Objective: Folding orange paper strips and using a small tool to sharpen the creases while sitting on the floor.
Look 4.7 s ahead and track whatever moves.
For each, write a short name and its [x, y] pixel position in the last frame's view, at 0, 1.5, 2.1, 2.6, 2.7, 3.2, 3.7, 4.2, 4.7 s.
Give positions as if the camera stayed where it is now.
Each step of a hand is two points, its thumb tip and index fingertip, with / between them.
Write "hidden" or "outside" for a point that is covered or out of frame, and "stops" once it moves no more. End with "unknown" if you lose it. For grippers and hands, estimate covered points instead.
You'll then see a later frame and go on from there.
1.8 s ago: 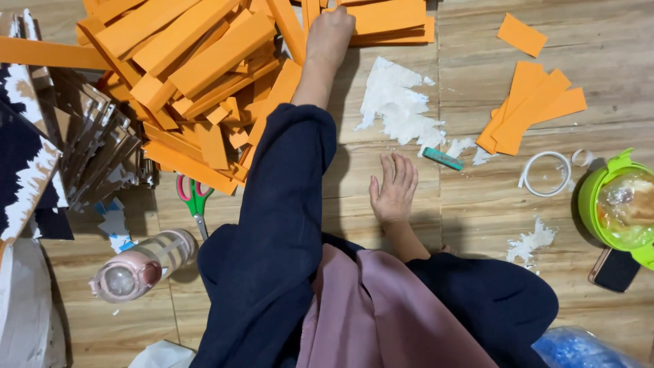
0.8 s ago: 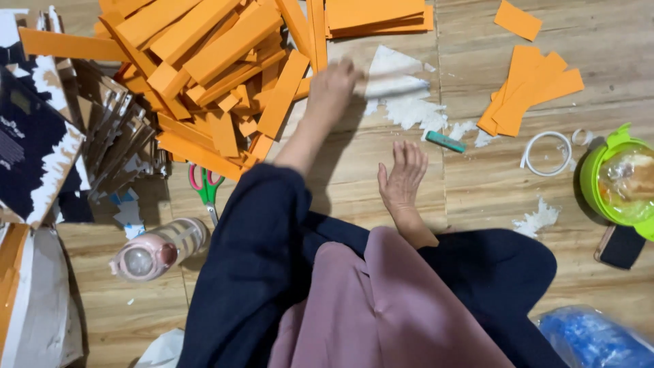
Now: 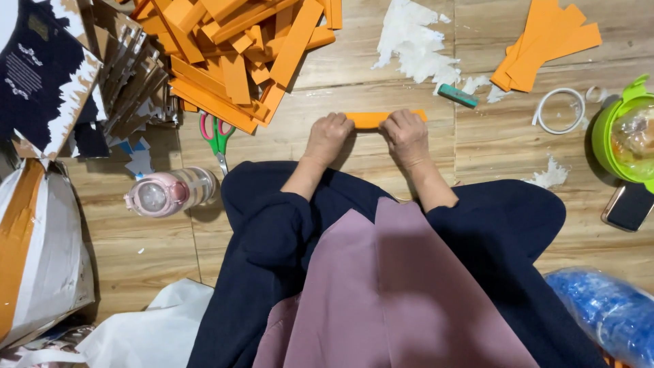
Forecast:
small teal creasing tool: [458, 96] [458, 96] [458, 96] [458, 96] [458, 96] [458, 96] [458, 96] [458, 96] [378, 139]
left hand: [352, 124]/[348, 127] [347, 139]/[330, 120] [392, 171]/[391, 131] [394, 169]/[392, 130] [394, 169]/[391, 129] [349, 145]/[351, 125] [349, 99]/[352, 89] [378, 133]/[381, 98] [374, 151]/[369, 92]
right hand: [375, 123]/[386, 128] [379, 135]/[383, 133] [406, 135]/[408, 133] [412, 134]/[418, 130] [413, 131]/[420, 129] [391, 154]/[407, 128] [395, 141]/[395, 137] [404, 121]/[410, 113] [381, 143]/[380, 136]

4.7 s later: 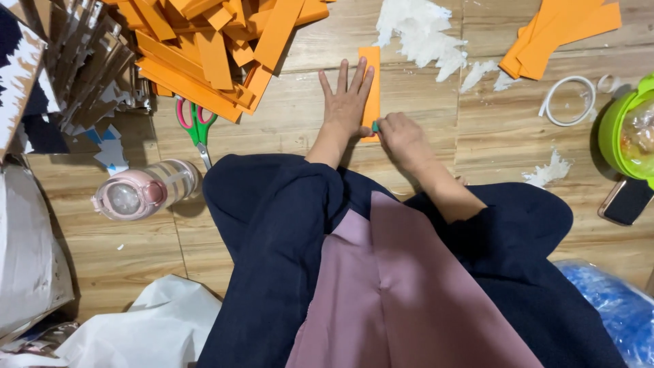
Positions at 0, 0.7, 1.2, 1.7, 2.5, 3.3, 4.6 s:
orange paper strip: [371, 93] [373, 93] [374, 93] [373, 94] [349, 99] [350, 109] [371, 106]
small teal creasing tool: [378, 127] [380, 40] [381, 151] [376, 98] [436, 73] [470, 125] [470, 125]
left hand: [371, 135]/[369, 66] [369, 140]/[367, 65] [369, 139]/[368, 66] [369, 139]/[367, 66] [358, 121]/[357, 110] [339, 122]/[342, 124] [329, 124]/[330, 123]
right hand: [380, 130]/[380, 123] [380, 40]/[383, 38] [386, 153]/[383, 144] [380, 101]/[378, 95] [432, 79]/[442, 72] [391, 122]/[388, 120] [417, 116]/[410, 117]

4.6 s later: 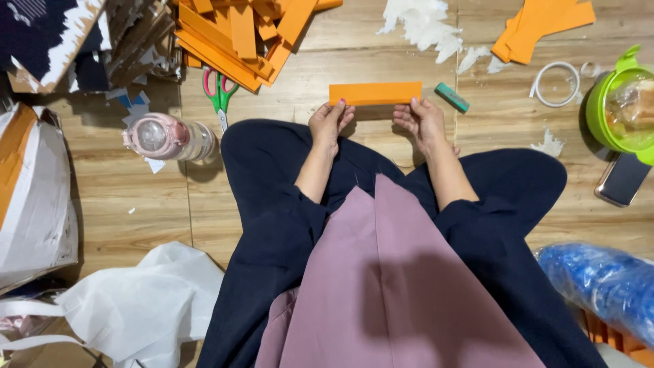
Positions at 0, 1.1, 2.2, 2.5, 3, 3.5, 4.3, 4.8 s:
orange paper strip: [375, 93] outside stops
orange paper strip: hidden outside outside outside outside outside [390, 80] [388, 89]
left hand: [340, 101]/[341, 103] outside outside outside outside outside [370, 81]/[370, 82] [362, 102]/[359, 103]
right hand: [415, 98]/[409, 101] [387, 98]/[399, 70] [386, 101]/[397, 75] [386, 101]/[398, 75] [387, 101]/[398, 75] [390, 104]/[405, 77] [388, 82]/[393, 78] [379, 100]/[387, 102]

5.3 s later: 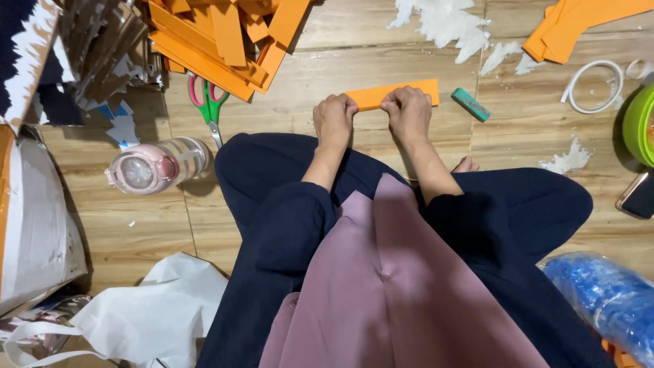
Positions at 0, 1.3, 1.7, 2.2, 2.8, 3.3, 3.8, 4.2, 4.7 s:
left hand: [357, 107]/[353, 111] [398, 150]/[400, 102] [398, 146]/[399, 102] [399, 143]/[398, 101] [401, 143]/[399, 99] [410, 143]/[410, 96] [411, 141]/[410, 93] [411, 142]/[410, 94] [406, 140]/[409, 93]
right hand: [381, 105]/[387, 106] [394, 102]/[395, 100] [407, 104]/[412, 101] [419, 95]/[423, 93] [416, 101]/[422, 100] [421, 96]/[423, 93] [433, 93]/[433, 95] [437, 95]/[435, 94] [407, 127]/[425, 96]

